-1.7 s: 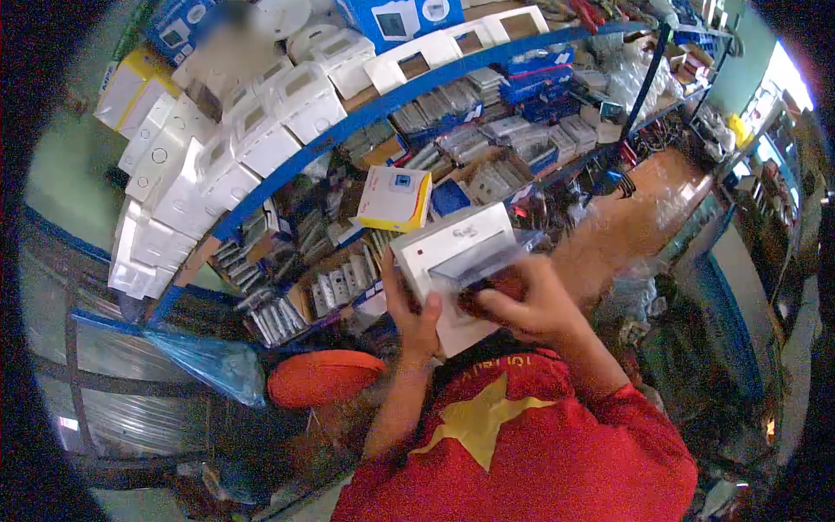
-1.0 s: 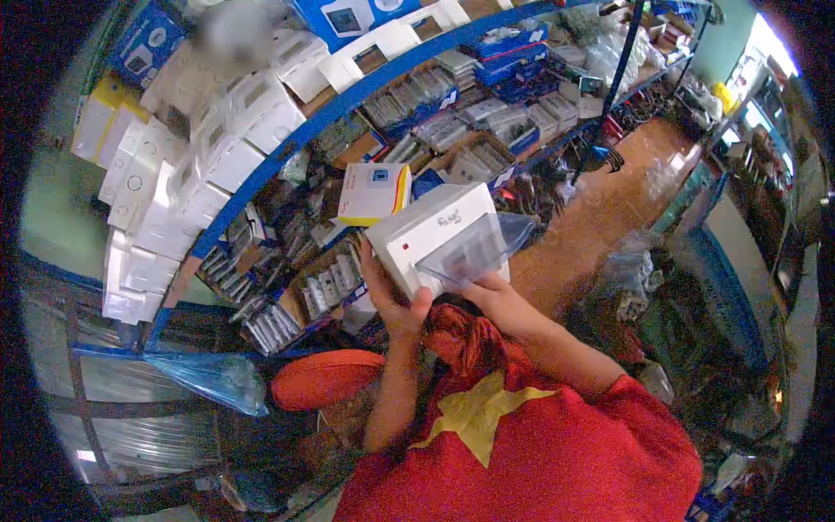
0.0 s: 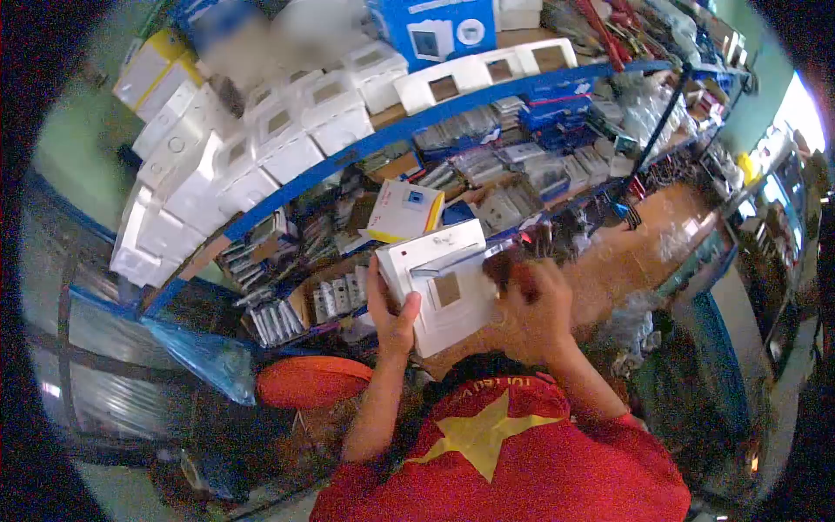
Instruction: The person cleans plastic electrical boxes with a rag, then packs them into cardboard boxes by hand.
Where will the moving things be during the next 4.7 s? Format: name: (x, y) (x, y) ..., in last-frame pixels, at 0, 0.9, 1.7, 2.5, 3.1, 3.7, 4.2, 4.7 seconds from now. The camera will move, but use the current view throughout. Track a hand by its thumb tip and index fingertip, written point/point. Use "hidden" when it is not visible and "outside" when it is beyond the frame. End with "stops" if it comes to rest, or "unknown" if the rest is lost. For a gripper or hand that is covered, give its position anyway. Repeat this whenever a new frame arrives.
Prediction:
white plastic electrical box with clear lid: (438, 286) (453, 266) (446, 281) (447, 301) (425, 301) (391, 278) (359, 302) (380, 326)
red-orange rag: (511, 273) (589, 241) (489, 262) (466, 280) (484, 250) (445, 299) (426, 310) (418, 305)
left hand: (418, 296)/(377, 255) (454, 325)/(394, 259) (445, 328)/(399, 257) (450, 319)/(392, 267) (374, 287)/(397, 279) (354, 280)/(401, 258) (366, 297)/(405, 275) (314, 317)/(356, 280)
right hand: (512, 287)/(520, 268) (602, 241)/(598, 227) (472, 289)/(478, 271) (447, 297)/(457, 286) (470, 287)/(481, 239) (437, 271)/(422, 237) (430, 307)/(421, 282) (416, 353)/(415, 283)

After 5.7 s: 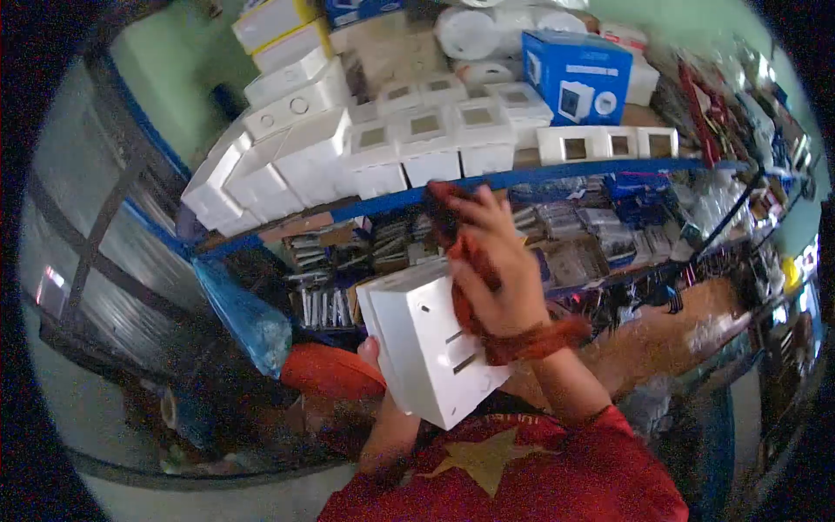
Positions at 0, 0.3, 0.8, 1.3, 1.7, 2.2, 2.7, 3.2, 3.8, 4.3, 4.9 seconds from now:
white plastic electrical box with clear lid: (432, 342) (418, 307) (475, 297) (443, 321) (476, 354) (490, 293) (470, 282) (477, 286) (503, 312) (449, 334) (322, 280)
red-orange rag: (479, 278) (453, 348) (562, 217) (480, 393) (555, 308) (532, 356) (495, 379) (519, 380) (542, 280) (533, 328) (425, 339)
left hand: (358, 336)/(407, 295) (352, 312)/(395, 274) (397, 318)/(422, 292) (388, 307)/(426, 281) (413, 324)/(458, 296) (436, 313)/(456, 280) (420, 311)/(449, 273) (493, 370)/(397, 307) (506, 371)/(466, 307) (448, 390)/(405, 319) (293, 373)/(289, 293)
right hand: (454, 266)/(455, 230) (461, 380)/(456, 366) (583, 202)/(568, 192) (490, 416)/(502, 403) (545, 298)/(567, 279) (548, 337)/(549, 330) (504, 358)/(514, 343) (496, 359)/(493, 332) (527, 280)/(537, 267) (520, 297)/(523, 294) (425, 323)/(409, 313)

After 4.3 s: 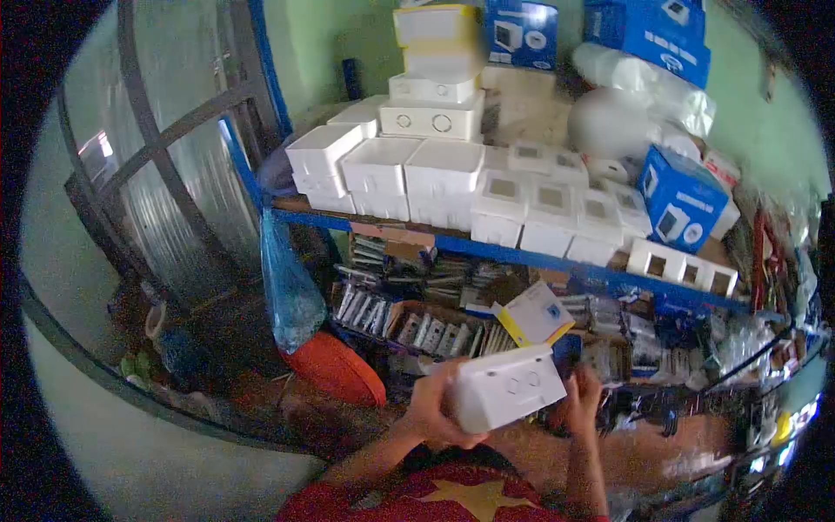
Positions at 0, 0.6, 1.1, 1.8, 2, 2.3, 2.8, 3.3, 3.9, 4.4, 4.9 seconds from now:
white plastic electrical box with clear lid: (505, 389) (433, 304) hidden hidden hidden (547, 372) (579, 425) (601, 459) (610, 386) (575, 355) (565, 360)
red-orange rag: (564, 407) (477, 384) (382, 349) (455, 349) (492, 355) hidden hidden hidden hidden hidden (546, 418)
white and yellow cardboard box: (535, 317) (535, 317) (535, 317) (535, 317) (535, 317) (535, 317) (535, 317) (537, 318) (540, 361) (520, 347) (514, 320)
left hand: (483, 436)/(471, 362) (372, 379)/(383, 298) unknown
right hand: (564, 376)/(567, 374) (475, 369)/(459, 353) (370, 361)/(374, 333) (455, 345)/(472, 338) (504, 363)/(517, 337) (573, 417)/(578, 384) (613, 454)/(600, 433) (633, 488)/(633, 459) (626, 430)/(623, 405) (579, 405)/(619, 363) (562, 410)/(600, 369)

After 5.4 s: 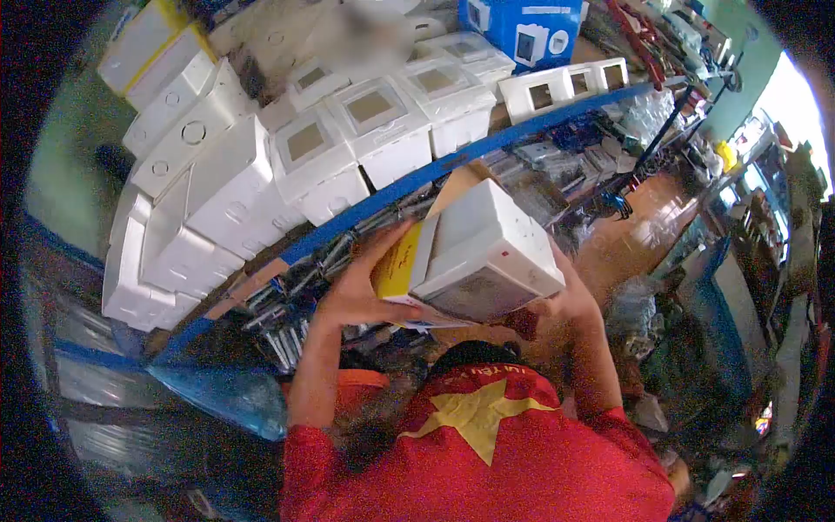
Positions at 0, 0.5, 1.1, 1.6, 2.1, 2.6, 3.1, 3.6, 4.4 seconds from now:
white plastic electrical box with clear lid: (488, 253) (480, 253) (462, 262) (437, 284) (446, 293) (504, 290) hidden hidden hidden
red-orange rag: (521, 322) (532, 310) (515, 301) (569, 295) (645, 315) hidden hidden hidden hidden
white and yellow cardboard box: (415, 268) (428, 309) (433, 321) (435, 315) (452, 317) (502, 316) (546, 304) (578, 299) (588, 291)
left hand: (418, 316)/(407, 224) (415, 311)/(397, 238) (415, 312)/(399, 258) (395, 326)/(370, 276) (410, 333)/(389, 272) (477, 335)/(444, 275) (526, 315)/(505, 258) (555, 293)/(559, 276) (586, 288)/(591, 272)
right hand: (532, 309)/(528, 227) (523, 298)/(524, 237) (490, 316)/(503, 242) (600, 282)/(597, 247) (716, 286)/(710, 272) (536, 330)/(537, 267) (582, 317)/(583, 253) (611, 306)/(607, 253) (598, 302)/(604, 259)

